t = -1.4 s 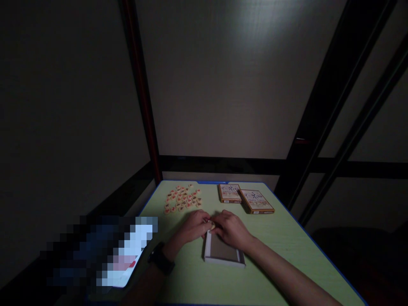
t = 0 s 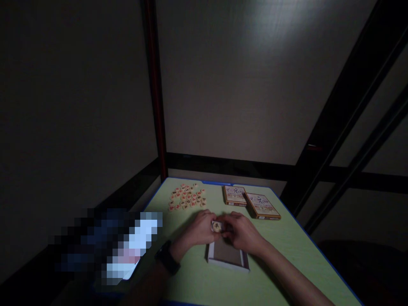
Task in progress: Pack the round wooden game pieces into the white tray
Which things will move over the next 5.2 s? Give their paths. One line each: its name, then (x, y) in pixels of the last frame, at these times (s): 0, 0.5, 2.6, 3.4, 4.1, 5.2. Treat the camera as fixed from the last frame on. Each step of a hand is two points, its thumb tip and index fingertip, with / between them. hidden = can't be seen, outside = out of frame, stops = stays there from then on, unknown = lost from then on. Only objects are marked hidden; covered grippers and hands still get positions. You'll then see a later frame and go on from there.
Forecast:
left hand: (218, 234)/(217, 228) (215, 231)/(218, 228) (220, 228)/(219, 229) (217, 222)/(215, 225) (213, 225)/(217, 219) (217, 234)/(219, 225)
right hand: (227, 234)/(216, 222) (227, 227)/(226, 221) (196, 185)/(193, 185) (184, 187)/(182, 186) (228, 231)/(220, 232) (217, 243)/(222, 230)

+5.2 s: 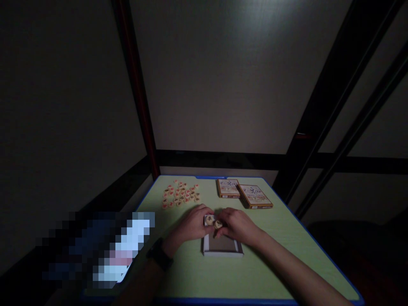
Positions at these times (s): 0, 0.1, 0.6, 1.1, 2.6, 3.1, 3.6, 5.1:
round wooden game piece: hidden hidden (223, 221) (225, 215) (218, 220) stops
left hand: (211, 228)/(213, 219) (212, 227)/(214, 218) (211, 228)/(214, 220) (218, 227)/(211, 218) (210, 227)/(211, 223) (210, 226)/(211, 223) (208, 225)/(211, 224) (179, 200)/(177, 196)
right hand: (212, 237)/(217, 223) (214, 235)/(216, 223) (222, 226)/(224, 223) (223, 218)/(225, 216) (217, 225)/(218, 221) (216, 225)/(215, 219) (216, 224)/(215, 219) (227, 211)/(222, 210)

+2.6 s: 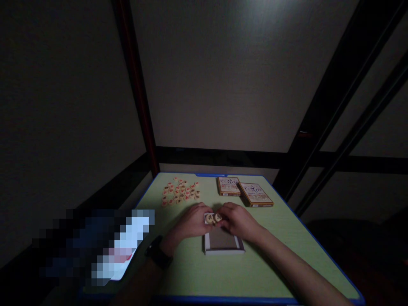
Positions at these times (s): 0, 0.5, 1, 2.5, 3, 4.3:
left hand: (211, 225)/(212, 220) (210, 224)/(211, 221) (209, 223)/(211, 222) (179, 198)/(177, 194) (181, 198)/(179, 198) (201, 209)/(199, 212)
right hand: (217, 223)/(218, 219) (216, 223)/(215, 217) (216, 222)/(215, 217) (228, 209)/(222, 208) (227, 211)/(221, 210) (197, 187)/(192, 185)

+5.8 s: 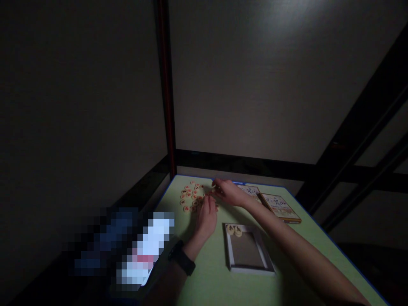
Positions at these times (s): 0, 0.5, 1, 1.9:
round wooden game piece: (215, 187) (240, 218) (235, 246) (230, 238)
round wooden game piece: hidden (233, 221) (230, 212) (226, 219)
left hand: (212, 199)/(217, 203) (239, 214)/(237, 217) (232, 211)/(229, 210) (232, 213)/(225, 218)
right hand: (217, 193)/(212, 187) (240, 223)/(236, 211) (238, 255)/(231, 248) (235, 245)/(231, 242)

